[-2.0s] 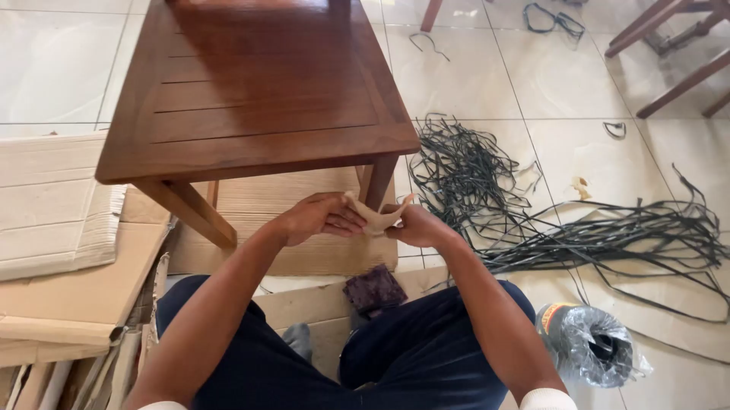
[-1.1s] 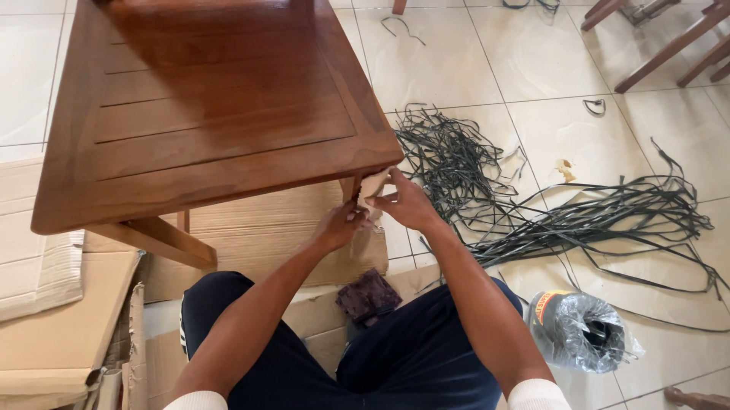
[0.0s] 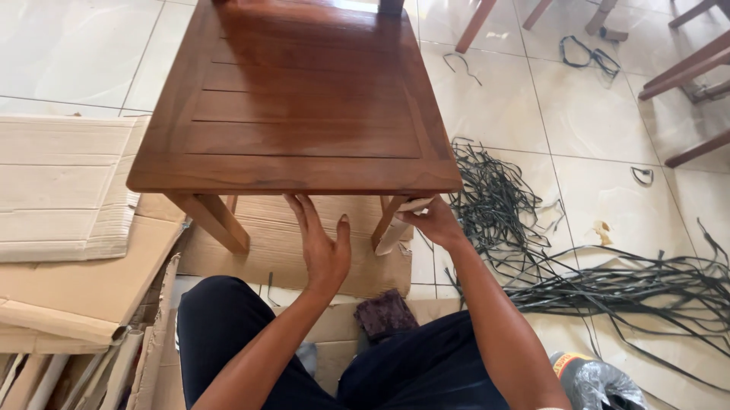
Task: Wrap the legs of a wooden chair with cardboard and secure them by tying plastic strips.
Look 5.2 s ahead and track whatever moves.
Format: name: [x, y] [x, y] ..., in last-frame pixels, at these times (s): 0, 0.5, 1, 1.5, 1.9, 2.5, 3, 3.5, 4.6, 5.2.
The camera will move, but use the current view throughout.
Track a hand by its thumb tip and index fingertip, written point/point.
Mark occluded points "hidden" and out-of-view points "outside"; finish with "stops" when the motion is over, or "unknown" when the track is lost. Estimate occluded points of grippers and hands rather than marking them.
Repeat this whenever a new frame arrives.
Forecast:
wooden chair: [302, 102] [285, 95] [258, 80] [250, 73] [251, 73] [274, 86] [262, 101] stops
cardboard leg wrap: [399, 224] [385, 218] [362, 212] [347, 205] [334, 210] [319, 224] [320, 225] [321, 234] stops
left hand: [345, 218]/[299, 191] [342, 209]/[291, 175] [318, 193]/[261, 159] [296, 175]/[236, 135] [281, 173]/[222, 132] [261, 174]/[214, 124] [319, 247]/[291, 211] [366, 291]/[363, 271] [366, 315]/[368, 298] [366, 313]/[361, 299]
right hand: [398, 215]/[405, 197] [389, 208]/[403, 185] [366, 202]/[377, 184] [345, 190]/[362, 167] [328, 196]/[348, 176] [309, 214]/[337, 195] [319, 243]/[342, 206] [376, 267]/[386, 255] [389, 249]/[388, 250] [408, 224]/[415, 216]

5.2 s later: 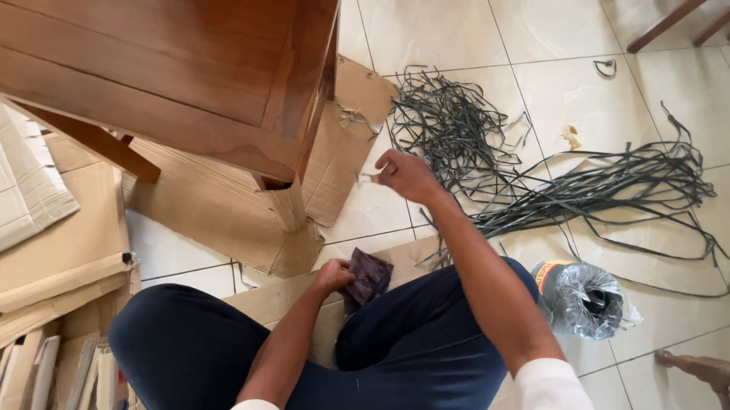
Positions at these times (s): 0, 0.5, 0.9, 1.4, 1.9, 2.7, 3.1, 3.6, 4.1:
cardboard leg wrap: [287, 206] [287, 206] [287, 206] [287, 206] [287, 206] [284, 202] [278, 204] [276, 197] [274, 197]
dark purple cloth: [366, 277] [281, 283] [225, 206] [187, 201] stops
short black plastic strip: [367, 177] [348, 198] [335, 190] [305, 222] [264, 227] [265, 213] [269, 203] [266, 208] [265, 211]
left hand: [352, 274]/[345, 261] [274, 268]/[274, 266] [210, 213]/[201, 199] [296, 220]/[283, 209] [273, 219]/[294, 225] [268, 218]/[250, 197] [271, 215]/[238, 189] [282, 210]/[238, 181] [270, 217]/[234, 182]
right hand: [374, 180]/[381, 169] [367, 178]/[373, 175] [354, 177]/[365, 176] [320, 212]/[328, 208] [296, 243]/[286, 224] [282, 210]/[287, 183] [269, 210]/[277, 182] [260, 212]/[266, 178] [262, 211]/[261, 179]

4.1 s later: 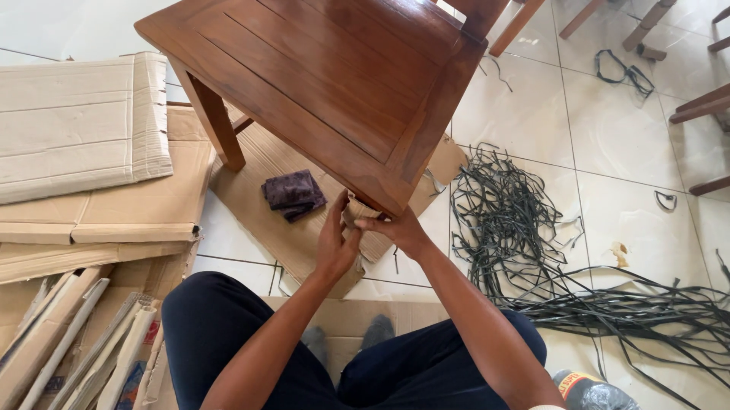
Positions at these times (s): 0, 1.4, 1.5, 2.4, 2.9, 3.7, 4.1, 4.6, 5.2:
short black plastic strip: [365, 222] [342, 219] [342, 219] [367, 222] [364, 230] [368, 228] [368, 223] [364, 219] [365, 215]
left hand: [360, 229]/[343, 190] [350, 217]/[350, 214] [349, 217]/[349, 216] [363, 227]/[360, 225] [362, 230]/[363, 231] [362, 239]/[361, 229] [362, 231]/[358, 228] [357, 220]/[360, 226] [357, 217]/[361, 217]
right hand: [361, 221]/[363, 195] [357, 215]/[356, 197] [359, 214]/[366, 193] [371, 228]/[373, 231] [366, 254]/[364, 251] [368, 217]/[367, 223] [372, 225]/[372, 225] [374, 227]/[371, 220] [371, 221]/[379, 216]

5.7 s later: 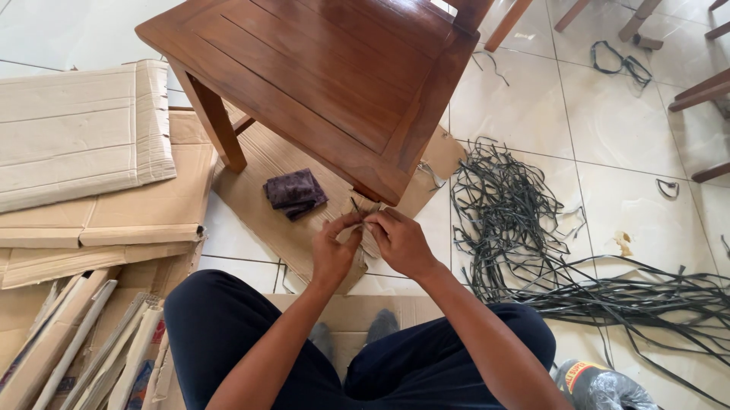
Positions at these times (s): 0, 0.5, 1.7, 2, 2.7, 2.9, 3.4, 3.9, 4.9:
left hand: [357, 231]/[360, 216] [347, 230]/[348, 225] [356, 237]/[355, 233] [356, 228]/[356, 219] [360, 222]/[358, 216] [360, 223]/[359, 216] [359, 222]/[358, 216] [362, 223]/[358, 214] [352, 209]/[349, 210]
right hand: [371, 225]/[370, 220] [384, 219]/[384, 213] [368, 229]/[363, 221] [368, 226]/[368, 219] [373, 222]/[384, 218] [371, 221]/[378, 221] [371, 227]/[370, 219] [371, 227]/[367, 220] [375, 231]/[376, 226]

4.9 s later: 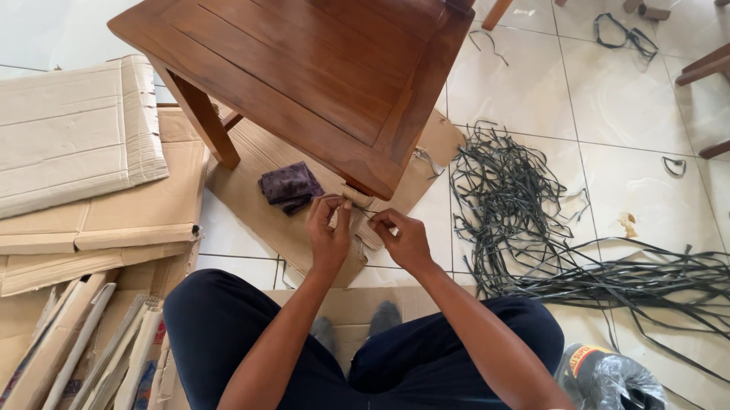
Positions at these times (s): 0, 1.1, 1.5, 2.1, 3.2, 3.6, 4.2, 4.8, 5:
thin black plastic strip: hidden [463, 227] [465, 222] [429, 225] [403, 232] [418, 234] [422, 238] [427, 220] [410, 243]
left hand: [348, 204]/[346, 205] [406, 254]/[398, 258] [412, 267]/[403, 262] [402, 243]/[396, 242] [406, 248]/[408, 231] [392, 238]/[394, 247] [368, 242]/[369, 248] [405, 248]/[397, 222] [410, 250]/[406, 238]
right hand: [373, 225]/[374, 220] [453, 237]/[465, 231] [473, 226]/[481, 219] [436, 225]/[441, 220] [416, 232]/[409, 229] [440, 223]/[438, 224] [518, 225]/[516, 225] [441, 220]/[438, 218] [411, 234]/[409, 233]

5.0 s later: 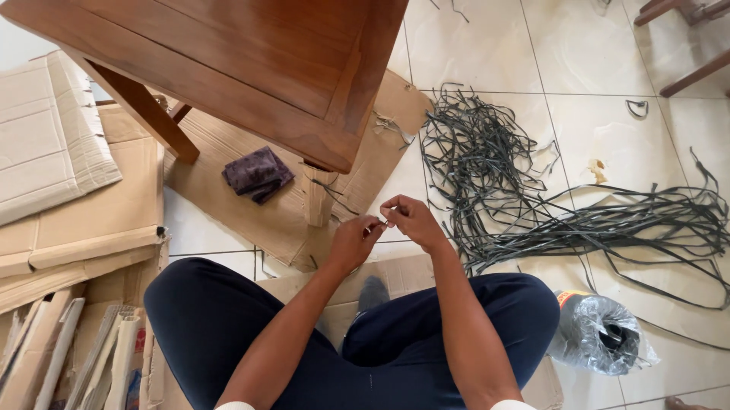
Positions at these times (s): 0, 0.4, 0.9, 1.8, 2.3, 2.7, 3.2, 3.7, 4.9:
thin black plastic strip: [383, 222] [395, 202] [370, 210] [351, 225] [371, 196] [366, 178] [345, 201] [323, 212] [321, 211]
left hand: [384, 229]/[379, 218] [367, 214]/[367, 220] [334, 203]/[337, 203] [327, 214]/[334, 219] [351, 206]/[294, 178] [337, 205]/[306, 177] [336, 211]/[309, 179] [326, 217]/[307, 179] [313, 208]/[311, 207]
right hand: [384, 213]/[382, 212] [435, 180]/[433, 182] [395, 201]/[396, 219] [361, 224]/[362, 229] [390, 204]/[391, 213] [370, 183]/[370, 190] [336, 208]/[335, 184] [315, 207]/[316, 175] [319, 207]/[337, 185]

